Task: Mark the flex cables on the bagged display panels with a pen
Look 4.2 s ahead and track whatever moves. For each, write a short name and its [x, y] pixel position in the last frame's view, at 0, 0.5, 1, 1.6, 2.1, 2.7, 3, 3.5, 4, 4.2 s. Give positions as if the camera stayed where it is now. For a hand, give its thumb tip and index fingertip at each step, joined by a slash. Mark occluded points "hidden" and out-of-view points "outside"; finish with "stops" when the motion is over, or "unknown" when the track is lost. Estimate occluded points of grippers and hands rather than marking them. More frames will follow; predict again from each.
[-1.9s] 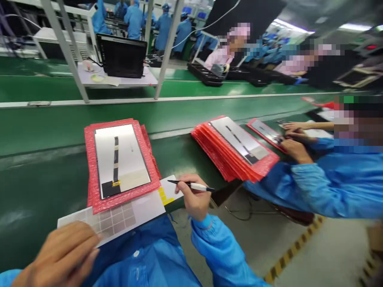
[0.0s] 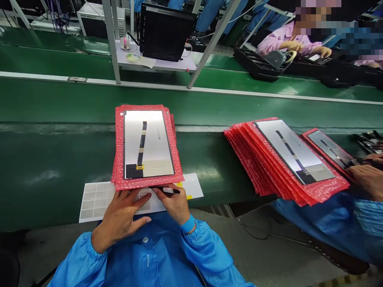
black and white pen-like tweezers: [167, 190] [168, 192] [189, 203] [178, 164] [173, 161] [172, 161] [173, 161] [171, 162] stops
grey sticker patch: hidden hidden [152, 199] [145, 168] [140, 167] stops
left hand: [147, 215]/[150, 194] [146, 217]/[151, 193] [142, 214]/[147, 205] [127, 190]/[135, 173] [124, 191]/[133, 173] [125, 190]/[134, 172] [124, 196]/[136, 174] [126, 196]/[137, 174] stops
right hand: [155, 188]/[157, 193] [155, 190]/[154, 190] [168, 197]/[169, 197] [160, 162]/[162, 164] [155, 160]/[157, 162] stops

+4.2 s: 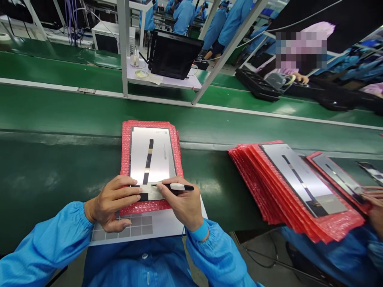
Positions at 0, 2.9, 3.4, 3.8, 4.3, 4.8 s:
black and white pen-like tweezers: [175, 187] [174, 186] [178, 187] [201, 187] [192, 192] [189, 193]
display panel on red bubble bag: [151, 162] [151, 162] [151, 162] [152, 171] [150, 163] [151, 163]
right hand: [161, 183]/[163, 185] [157, 185]/[161, 183] [161, 187]/[164, 186] [192, 185]/[187, 181] [178, 192]/[178, 175] [180, 193]/[175, 176]

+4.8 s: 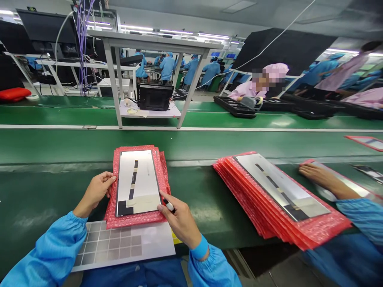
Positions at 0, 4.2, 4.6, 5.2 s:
black and white pen-like tweezers: [169, 205] hidden [213, 221] [210, 235]
display panel on red bubble bag: [138, 182] [50, 199] stops
left hand: [119, 176]/[116, 180] [81, 257]/[88, 244] [153, 265]/[152, 253] [168, 268]/[179, 254]

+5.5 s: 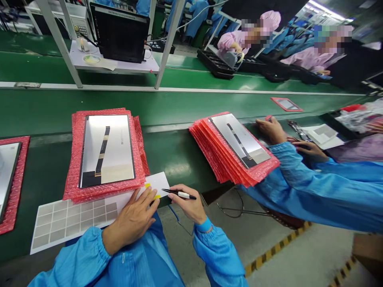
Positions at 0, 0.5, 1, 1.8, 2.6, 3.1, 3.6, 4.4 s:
black and white pen-like tweezers: [181, 194] [178, 195] [178, 195] [183, 194] [168, 175] [147, 169] [125, 165] [128, 163]
small yellow tape piece: [157, 197] [157, 197] [157, 197] [159, 197] [132, 182] [114, 179] [98, 173] [102, 173]
left hand: [153, 217]/[160, 200] [158, 220]/[164, 199] [157, 220]/[164, 199] [158, 221]/[163, 200] [71, 166]/[73, 157] [86, 178]/[67, 156] [84, 201]/[95, 186] [85, 199]/[93, 187]
right hand: [168, 194]/[169, 190] [167, 195]/[166, 194] [167, 195]/[166, 194] [169, 195]/[169, 195] [148, 178]/[151, 175] [130, 172]/[133, 172] [108, 169]/[113, 170] [113, 167]/[118, 168]

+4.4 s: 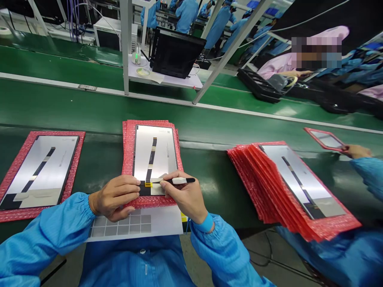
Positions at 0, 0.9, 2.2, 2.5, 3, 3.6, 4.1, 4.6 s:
black and white pen-like tweezers: [177, 181] [176, 181] [180, 179] [181, 179] [201, 197] [170, 220] stops
left hand: [132, 207]/[141, 197] [133, 214]/[141, 199] [138, 222]/[155, 195] [134, 218]/[147, 192] [141, 220]/[152, 207] [141, 248]/[153, 226] stops
right hand: [161, 181]/[164, 183] [161, 181]/[163, 183] [163, 177]/[167, 179] [165, 177]/[169, 179] [183, 192]/[184, 189] [158, 219]/[158, 218] stops

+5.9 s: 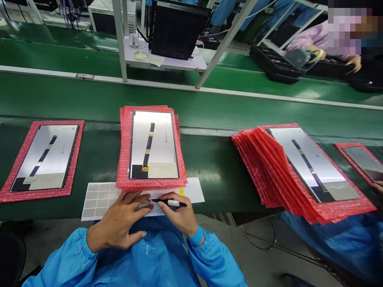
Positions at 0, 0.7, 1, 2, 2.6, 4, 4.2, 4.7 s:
black and white pen-like tweezers: [171, 203] [169, 203] [172, 206] [177, 164] stops
grey sticker patch: [146, 203] [145, 203] [146, 205] [146, 168] [145, 168] [146, 168] [146, 168] hidden
left hand: [140, 230]/[154, 208] [142, 230]/[154, 207] [141, 230]/[153, 208] [132, 189]/[139, 177] [131, 187]/[140, 177] [134, 192]/[144, 176] [134, 192]/[144, 176] [138, 196]/[149, 173]
right hand: [159, 201]/[158, 202] [157, 203]/[157, 202] [159, 205]/[159, 205] [161, 165]/[166, 167] stops

